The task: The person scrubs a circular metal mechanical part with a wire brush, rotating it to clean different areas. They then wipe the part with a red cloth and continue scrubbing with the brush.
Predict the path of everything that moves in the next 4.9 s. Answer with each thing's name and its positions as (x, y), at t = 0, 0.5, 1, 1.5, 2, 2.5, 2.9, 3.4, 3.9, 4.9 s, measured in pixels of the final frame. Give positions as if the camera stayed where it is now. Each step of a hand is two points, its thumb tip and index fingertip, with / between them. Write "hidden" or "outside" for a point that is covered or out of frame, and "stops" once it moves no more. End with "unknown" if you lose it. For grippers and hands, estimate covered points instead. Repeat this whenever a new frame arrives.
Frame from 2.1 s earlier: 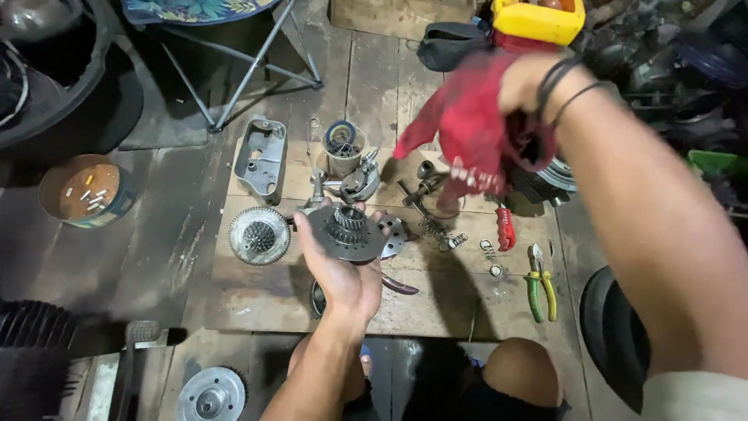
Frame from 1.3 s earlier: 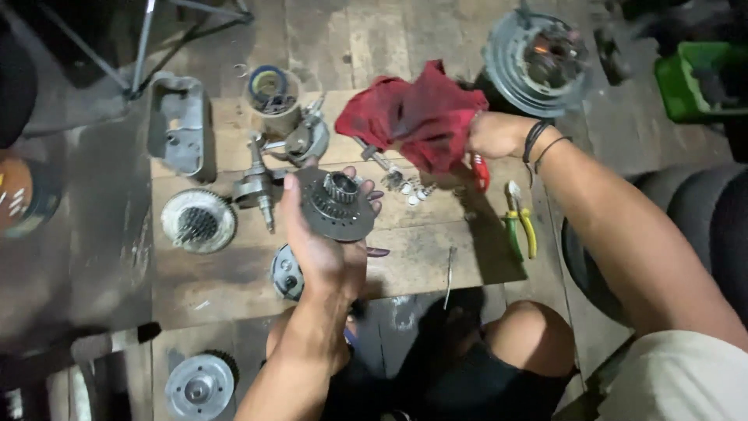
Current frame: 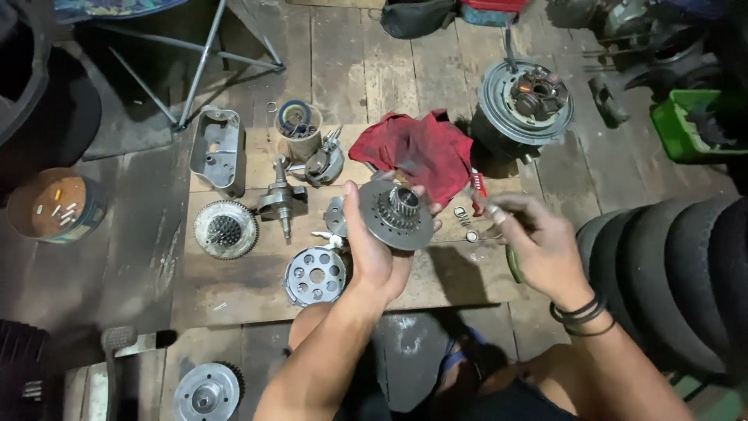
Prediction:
round metal disc with gear hub: (396, 214) (410, 223) (403, 222) (402, 218) (410, 224) (408, 222) (422, 229) (407, 228) (410, 235) (400, 226)
thin wire brush: (489, 210) (473, 227) (484, 220) (484, 218) (492, 228) (484, 233) (492, 264) (506, 265) (477, 258) (466, 257)
left hand: (344, 184)/(391, 178) (373, 201)/(398, 176) (365, 205)/(388, 176) (358, 196)/(395, 187) (366, 197)/(404, 190) (363, 196)/(396, 184) (362, 192)/(429, 188) (389, 236)/(385, 184) (412, 255)/(383, 182) (372, 219)/(368, 172)
right hand: (494, 221)/(491, 203) (449, 239)/(449, 234) (465, 230)/(469, 229) (466, 234)/(480, 243) (464, 231)/(479, 238) (463, 236)/(472, 234) (451, 265)/(456, 249) (458, 269)/(463, 248) (459, 259)/(464, 258) (445, 245)/(450, 244)

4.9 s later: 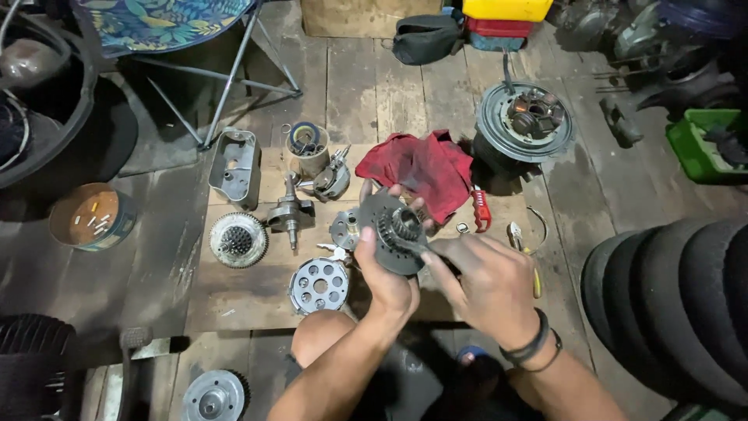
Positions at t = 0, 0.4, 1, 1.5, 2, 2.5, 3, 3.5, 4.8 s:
round metal disc with gear hub: (393, 233) (383, 230) (377, 229) (381, 230) (378, 231) (374, 230) (377, 226) (385, 230) (389, 236)
thin wire brush: (427, 249) (440, 242) (434, 239) (418, 241) (412, 247) (430, 255) (464, 241) (449, 227) (447, 253)
left hand: (364, 225)/(365, 183) (349, 226)/(354, 182) (344, 228)/(347, 181) (346, 220)/(357, 182) (342, 220)/(353, 184) (339, 224)/(348, 183) (335, 211)/(363, 186) (344, 207)/(374, 185) (348, 221)/(377, 186)
right hand: (431, 250)/(438, 249) (440, 247)/(450, 249) (433, 248)/(445, 249) (430, 253)/(429, 245) (434, 254)/(438, 246) (428, 257)/(428, 246) (441, 242)/(447, 241) (447, 235)/(452, 233) (445, 243)/(448, 242)

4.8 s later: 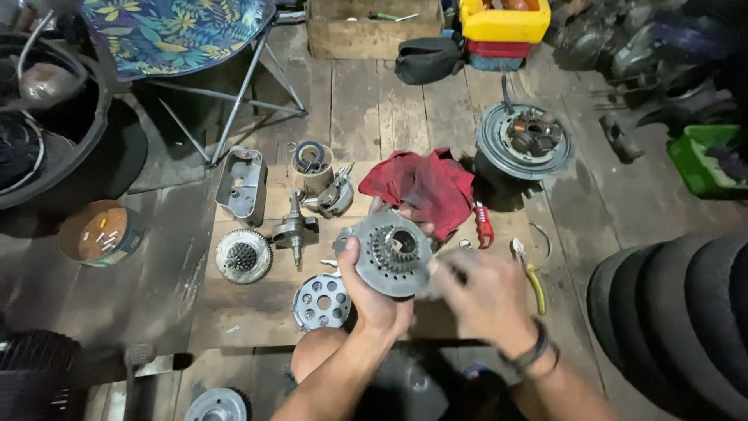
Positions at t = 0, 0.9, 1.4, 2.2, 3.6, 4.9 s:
round metal disc with gear hub: (392, 253) (390, 247) (401, 255) (381, 244) (382, 239) (429, 257)
thin wire brush: (449, 269) (468, 239) (455, 242) (442, 257) (439, 245) (510, 282)
left hand: (351, 239)/(379, 204) (348, 235)/(381, 204) (362, 231)/(414, 208) (360, 238)/(341, 195) (357, 230)/(327, 198) (467, 302)/(420, 199)
right hand: (447, 260)/(450, 259) (460, 244)/(465, 248) (446, 259)/(457, 271) (450, 265)/(452, 261) (445, 256)/(444, 253) (497, 272)/(501, 266)

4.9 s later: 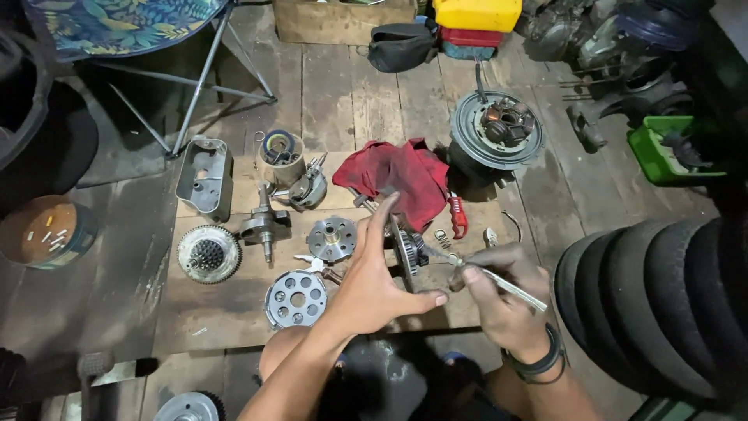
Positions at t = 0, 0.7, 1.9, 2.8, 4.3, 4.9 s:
thin wire brush: (485, 276) (491, 281) (507, 263) (481, 275) (479, 293) (480, 301)
left hand: (443, 298)/(395, 192) (443, 296)/(397, 193) (440, 304)/(403, 204) (438, 308)/(404, 207) (434, 307)/(405, 212) (433, 312)/(408, 217)
right hand: (472, 266)/(476, 260) (451, 265)/(461, 261) (453, 253)/(458, 254) (447, 255)/(450, 256) (442, 274)/(444, 275) (444, 287)/(442, 283)

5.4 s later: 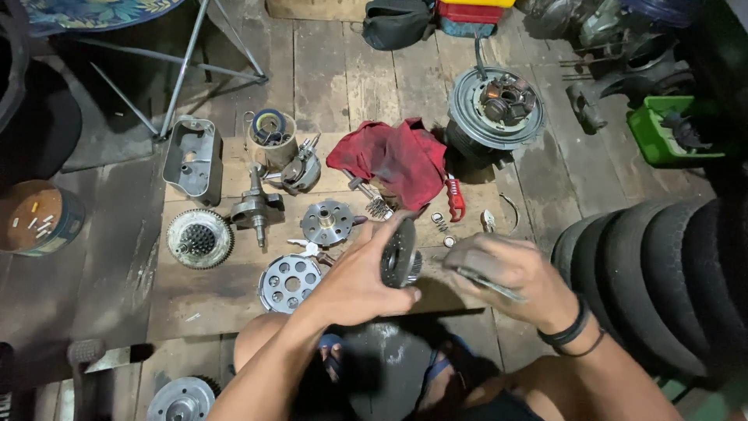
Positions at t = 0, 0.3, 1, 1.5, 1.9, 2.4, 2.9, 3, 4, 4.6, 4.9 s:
round metal disc with gear hub: (400, 254) (389, 265) (392, 269) (388, 265) (390, 266) (395, 269) (392, 268) (392, 269) (379, 268) (388, 278) (387, 276)
thin wire brush: (482, 281) (472, 303) (462, 290) (461, 279) (455, 299) (462, 299) (457, 297) (461, 286) (480, 299) (462, 311) (475, 289)
left hand: (410, 302)/(400, 213) (407, 313)/(398, 223) (405, 323)/(394, 224) (407, 318)/(393, 222) (406, 318)/(393, 223) (406, 320)/(396, 223) (411, 321)/(397, 226) (412, 320)/(398, 226) (398, 323)/(385, 227) (401, 332)/(391, 231) (404, 327)/(392, 228)
right hand: (449, 270)/(446, 262) (432, 294)/(435, 286) (430, 287)/(429, 281) (433, 280)/(432, 274) (424, 285)/(424, 279) (429, 286)/(428, 279) (427, 288)/(424, 281) (432, 283)/(431, 274) (435, 292)/(431, 285) (424, 296)/(419, 293) (443, 283)/(439, 275)

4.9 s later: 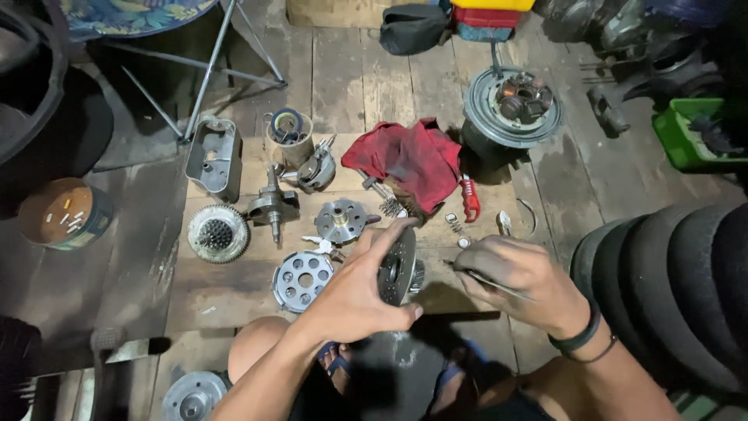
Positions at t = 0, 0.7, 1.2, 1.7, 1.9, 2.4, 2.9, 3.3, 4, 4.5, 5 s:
thin wire brush: (489, 282) (505, 287) (491, 300) (490, 291) (476, 300) (491, 301) (488, 291) (473, 286) (480, 295) (475, 311) (475, 287)
right hand: (456, 276)/(452, 267) (450, 281)/(448, 271) (441, 287)/(439, 279) (444, 282)/(438, 274) (435, 289)/(432, 280) (444, 288)/(439, 282) (450, 288)/(451, 277) (447, 281)/(449, 270) (444, 289)/(441, 280) (437, 298)/(434, 288) (440, 286)/(441, 276)

